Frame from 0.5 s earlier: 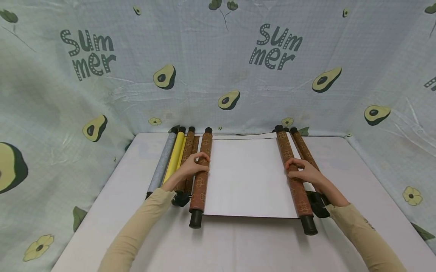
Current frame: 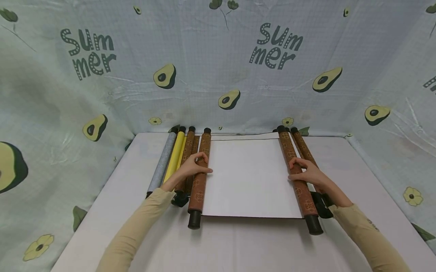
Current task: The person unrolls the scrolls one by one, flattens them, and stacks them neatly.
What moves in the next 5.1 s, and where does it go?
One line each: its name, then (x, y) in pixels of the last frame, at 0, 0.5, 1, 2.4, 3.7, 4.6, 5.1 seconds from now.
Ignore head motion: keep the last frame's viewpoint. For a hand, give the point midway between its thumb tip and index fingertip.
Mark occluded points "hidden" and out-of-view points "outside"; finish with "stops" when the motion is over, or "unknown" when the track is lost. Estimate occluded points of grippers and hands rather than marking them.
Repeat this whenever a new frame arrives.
white scroll with reddish-brown patterned rollers: (249, 176) (250, 177) (251, 177) (254, 178) (252, 176) (256, 173) (258, 174)
left hand: (207, 167) (202, 166) (201, 168) (194, 168) (191, 166) (191, 161) (192, 161)
right hand: (286, 172) (290, 172) (295, 173) (311, 173) (319, 173) (323, 173) (328, 173)

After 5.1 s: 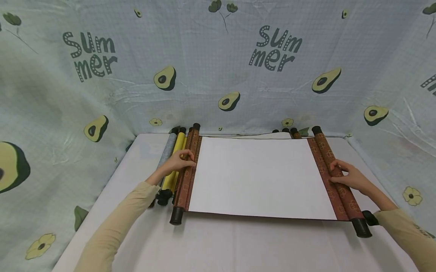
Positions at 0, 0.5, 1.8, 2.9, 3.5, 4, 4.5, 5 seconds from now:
white scroll with reddish-brown patterned rollers: (258, 175) (259, 177) (262, 169) (261, 164) (259, 167) stops
left hand: (191, 162) (186, 165) (189, 155) (191, 153) (194, 156) (193, 168) (192, 196) (191, 195)
right hand: (327, 175) (329, 176) (329, 166) (326, 161) (321, 164) (319, 171) unknown

